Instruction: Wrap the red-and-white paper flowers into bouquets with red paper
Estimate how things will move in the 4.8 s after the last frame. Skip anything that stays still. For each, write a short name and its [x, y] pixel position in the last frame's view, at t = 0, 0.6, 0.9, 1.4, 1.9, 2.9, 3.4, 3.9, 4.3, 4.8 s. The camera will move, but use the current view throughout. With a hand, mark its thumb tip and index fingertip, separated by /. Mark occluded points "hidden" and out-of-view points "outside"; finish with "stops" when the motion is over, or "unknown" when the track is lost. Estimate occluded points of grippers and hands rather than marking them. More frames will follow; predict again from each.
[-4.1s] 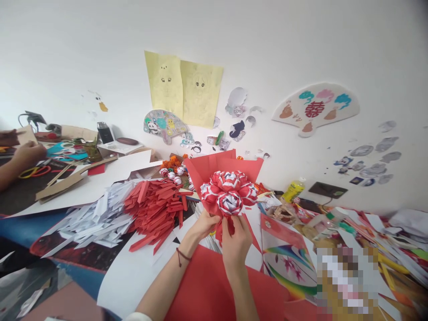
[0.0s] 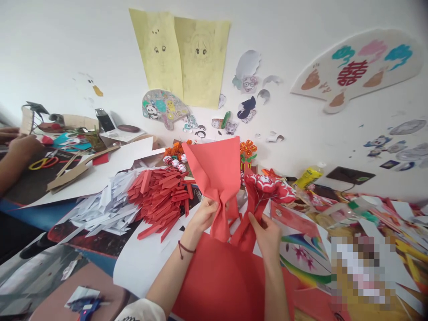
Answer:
red-and-white paper flower bouquet: [266, 192] [268, 191] [253, 199] [265, 204] stops
pleated red wrapping paper sheet: [218, 177] [219, 173] [221, 177] [226, 187] [241, 182] [236, 184] [237, 184] [227, 187] [233, 194] [239, 193]
left hand: [221, 204]/[224, 198] [220, 203]/[221, 194] [218, 204]/[223, 198] [228, 213]/[233, 207] [221, 206]/[215, 196] [226, 206]/[220, 205] [225, 207]/[221, 201] [227, 228]/[227, 222] [226, 230]/[224, 227] [230, 226]/[224, 221]
right hand: [251, 214]/[254, 222] [250, 213]/[252, 217] [246, 216]/[243, 216] [235, 215]/[233, 212] [233, 221]/[237, 214] [234, 223]/[235, 222] [236, 221]/[236, 219] [238, 225]/[235, 222] [232, 230]/[222, 213] [232, 228]/[224, 215]

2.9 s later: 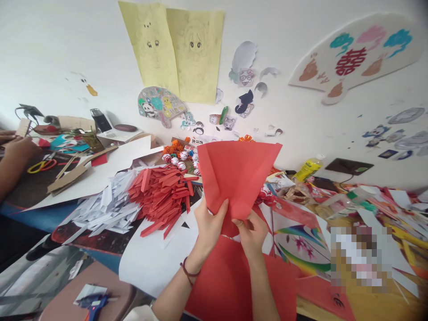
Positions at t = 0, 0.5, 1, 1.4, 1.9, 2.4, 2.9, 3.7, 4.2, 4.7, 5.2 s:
pleated red wrapping paper sheet: [235, 178] [236, 179] [227, 182] [232, 189] [238, 187] [239, 185] [240, 176] [233, 176] [233, 181] [220, 173] [249, 195]
left hand: [226, 201]/[220, 200] [225, 202]/[221, 197] [227, 222]/[228, 217] [226, 224]/[225, 221] [230, 219]/[225, 215] [228, 216]/[232, 209] [227, 203]/[225, 203] [229, 204]/[229, 200] [229, 214]/[234, 207] [226, 213]/[230, 198] [225, 211]/[220, 213]
right hand: [234, 217]/[235, 216] [236, 215]/[236, 213] [238, 219]/[235, 216] [232, 224]/[222, 208] [232, 222]/[224, 210] unknown

